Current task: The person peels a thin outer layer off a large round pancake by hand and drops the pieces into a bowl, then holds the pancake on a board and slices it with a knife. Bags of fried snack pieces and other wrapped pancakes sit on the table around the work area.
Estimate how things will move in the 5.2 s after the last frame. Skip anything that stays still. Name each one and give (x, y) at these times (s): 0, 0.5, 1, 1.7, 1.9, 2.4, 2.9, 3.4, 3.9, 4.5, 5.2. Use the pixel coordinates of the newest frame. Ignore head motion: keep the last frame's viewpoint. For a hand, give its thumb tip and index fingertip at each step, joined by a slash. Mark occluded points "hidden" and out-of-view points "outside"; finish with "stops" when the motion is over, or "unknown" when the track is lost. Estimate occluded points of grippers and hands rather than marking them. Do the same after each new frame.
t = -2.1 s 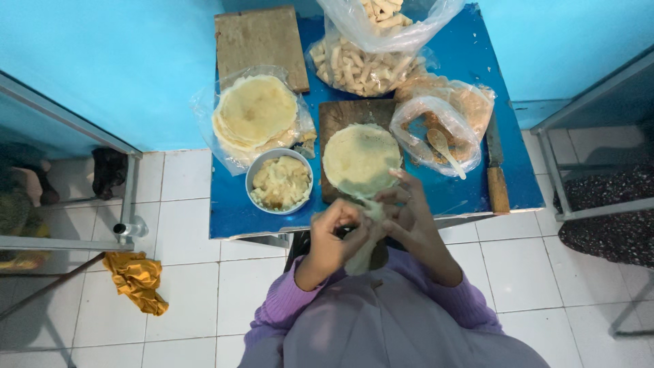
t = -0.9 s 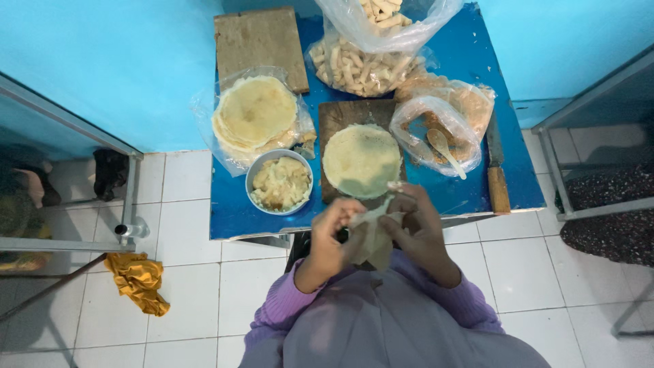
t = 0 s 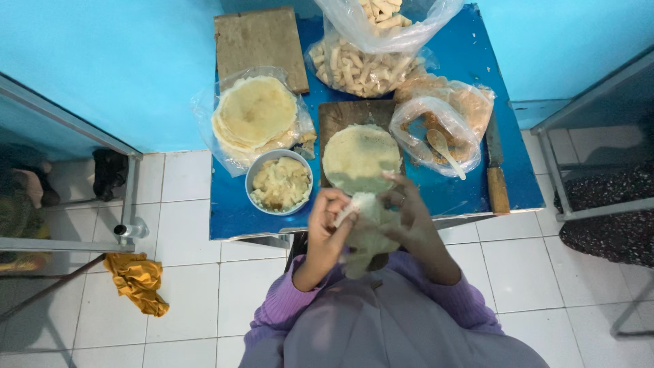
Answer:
thin round pancake sheet: (374, 235) (386, 225) (378, 239) (424, 216) (379, 234) (370, 176) (361, 161) (359, 159) hidden hidden hidden
thin round pancake sheet: (360, 223) (359, 223) (365, 229) (287, 194) (324, 269) (310, 216) (311, 183) (309, 178) (367, 176) (367, 162) (362, 163)
left hand: (354, 215)/(346, 199) (355, 208)/(347, 205) (377, 230)/(367, 222) (293, 208)/(283, 211) (349, 240)/(352, 197) (353, 169)/(344, 163) (342, 138)/(338, 132) (341, 139)/(330, 118) (346, 152)/(353, 116) (342, 177)/(345, 172) (313, 149)/(309, 136)
right hand: (379, 228)/(390, 177) (405, 214)/(425, 194) (374, 233)/(383, 195) (415, 217)/(430, 187) (400, 234)/(398, 202) (387, 157)/(378, 121) (372, 128)/(366, 102) (365, 128)/(366, 94) (382, 156)/(380, 106) (393, 175)/(391, 166) (372, 173)/(365, 151)

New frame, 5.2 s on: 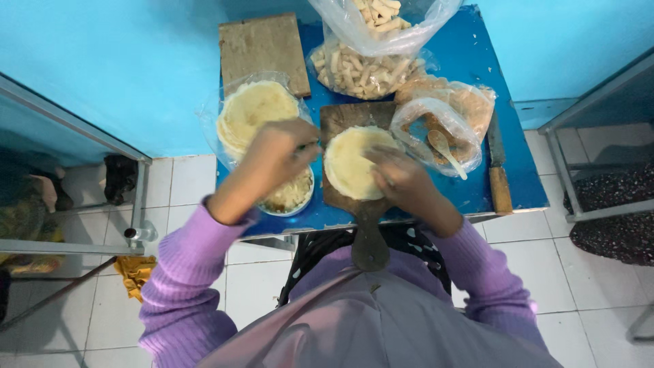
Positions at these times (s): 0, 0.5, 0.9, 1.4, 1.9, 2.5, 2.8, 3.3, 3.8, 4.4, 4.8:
thin round pancake sheet: hidden hidden hidden hidden hidden hidden hidden hidden (385, 209) (386, 219) (401, 206)
bunch of stuck-together pancake sheets: (259, 110) (259, 110) (263, 111) (271, 108) (280, 102) (381, 100) (341, 186) (361, 212) (364, 211) (365, 220) (333, 241)
left hand: (316, 151)/(312, 138) (266, 113)/(233, 104) (251, 98)/(232, 89) (273, 110)/(270, 91) (249, 97)/(251, 86) (251, 120)/(235, 99) (365, 211)/(356, 196) (364, 223)/(365, 215) (339, 217)/(342, 210) (362, 227)/(364, 216) (318, 237)/(325, 208)
right hand: (375, 174)/(367, 152) (351, 178)/(346, 137) (339, 166)/(338, 128) (275, 121)/(297, 61) (310, 93)/(319, 49) (401, 85)/(426, 30) (361, 203)/(361, 181) (369, 236)/(398, 184) (402, 196)/(418, 166) (383, 213)/(400, 173) (422, 192)/(426, 154)

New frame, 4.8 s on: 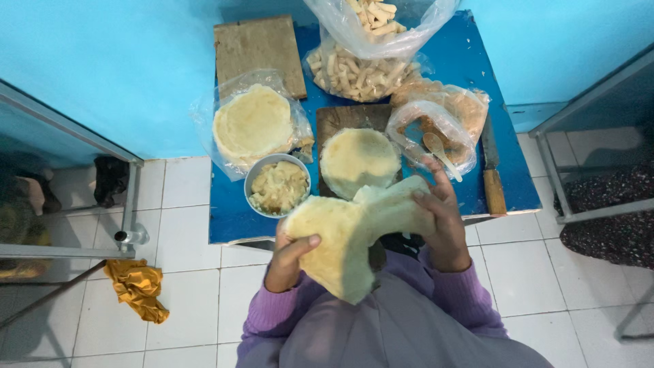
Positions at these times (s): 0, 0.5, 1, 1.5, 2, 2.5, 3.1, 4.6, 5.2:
thin round pancake sheet: (396, 209) (397, 137) (358, 163) stops
bunch of stuck-together pancake sheets: (329, 243) (276, 249) (276, 246) (287, 247) (294, 249) (341, 213) (351, 216) (365, 209) (359, 218)
left hand: (314, 240)/(320, 210) (257, 250)/(272, 210) (262, 248)/(273, 210) (282, 249)/(287, 218) (286, 252)/(291, 221) (338, 210)/(342, 190) (352, 221)/(350, 214) (349, 222)/(359, 209) (364, 226)/(360, 223)
right hand: (418, 194)/(421, 157) (408, 140)/(425, 100) (374, 197)/(356, 183) (392, 150)/(390, 122) (389, 144)/(390, 113) (354, 249)/(363, 206) (370, 230)/(387, 199) (395, 221)/(412, 195) (374, 232)/(395, 193)

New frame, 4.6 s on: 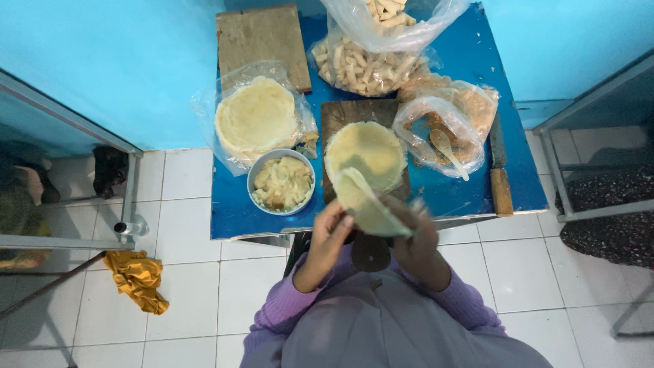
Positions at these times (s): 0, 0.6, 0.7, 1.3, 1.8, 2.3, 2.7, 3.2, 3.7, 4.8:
bunch of stuck-together pancake sheets: (368, 205) (362, 215) (363, 215) (368, 216) (367, 210) (366, 215) (370, 215) (370, 234) stops
left hand: (352, 218)/(362, 205) (366, 222)/(362, 219) (366, 222)/(364, 217) (372, 227)/(370, 223) (374, 232)/(372, 225) (366, 226)/(365, 220) (351, 229)/(358, 220) (365, 233)/(365, 224) (369, 237)/(375, 228) (378, 244)/(366, 206)
right hand: (398, 218)/(416, 193) (377, 229)/(400, 190) (379, 230)/(400, 192) (384, 227)/(390, 185) (384, 228)/(396, 186) (387, 225)/(397, 188) (389, 218)/(404, 183) (384, 226)/(401, 196) (370, 238)/(380, 194) (380, 227)/(395, 196)

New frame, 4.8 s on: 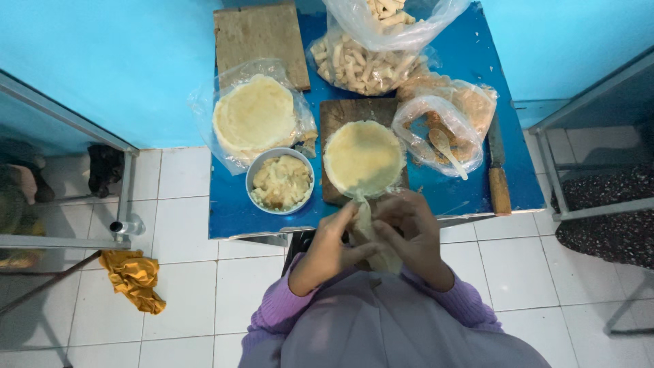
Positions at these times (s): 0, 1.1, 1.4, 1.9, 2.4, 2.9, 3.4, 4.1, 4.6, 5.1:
left hand: (377, 243)/(364, 206) (366, 233)/(362, 226) (365, 233)/(363, 229) (365, 239)/(366, 228) (366, 238)/(366, 226) (358, 224)/(349, 227) (367, 242)/(359, 236) (357, 251)/(347, 242) (345, 257)/(337, 248) (367, 242)/(355, 235)
right hand: (378, 226)/(393, 195) (368, 238)/(381, 212) (376, 232)/(386, 215) (382, 225)/(394, 202) (380, 230)/(393, 209) (383, 227)/(395, 206) (378, 232)/(384, 200) (375, 231)/(382, 198) (374, 232)/(380, 188) (372, 244)/(380, 225)

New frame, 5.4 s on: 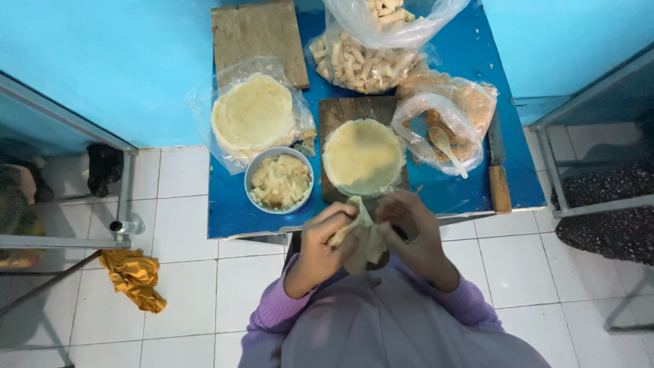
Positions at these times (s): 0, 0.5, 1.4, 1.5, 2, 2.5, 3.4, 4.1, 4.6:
bunch of stuck-together pancake sheets: (361, 236) (373, 244) (360, 229) (363, 233) (370, 234) (355, 242) (363, 237) (370, 241) (369, 235)
left hand: (359, 232)/(352, 228) (363, 252)/(363, 245) (368, 245)/(353, 234) (360, 237)/(348, 234) (359, 259)/(360, 246) (367, 242)/(348, 233) (350, 242)/(348, 226) (359, 249)/(351, 240) (360, 240)/(349, 229)
right hand: (377, 229)/(390, 194) (379, 233)/(393, 204) (367, 245)/(380, 237) (374, 234)/(385, 225) (376, 243)/(380, 204) (370, 244)/(376, 231) (384, 222)/(397, 199) (372, 242)/(381, 192) (384, 231)/(396, 211)

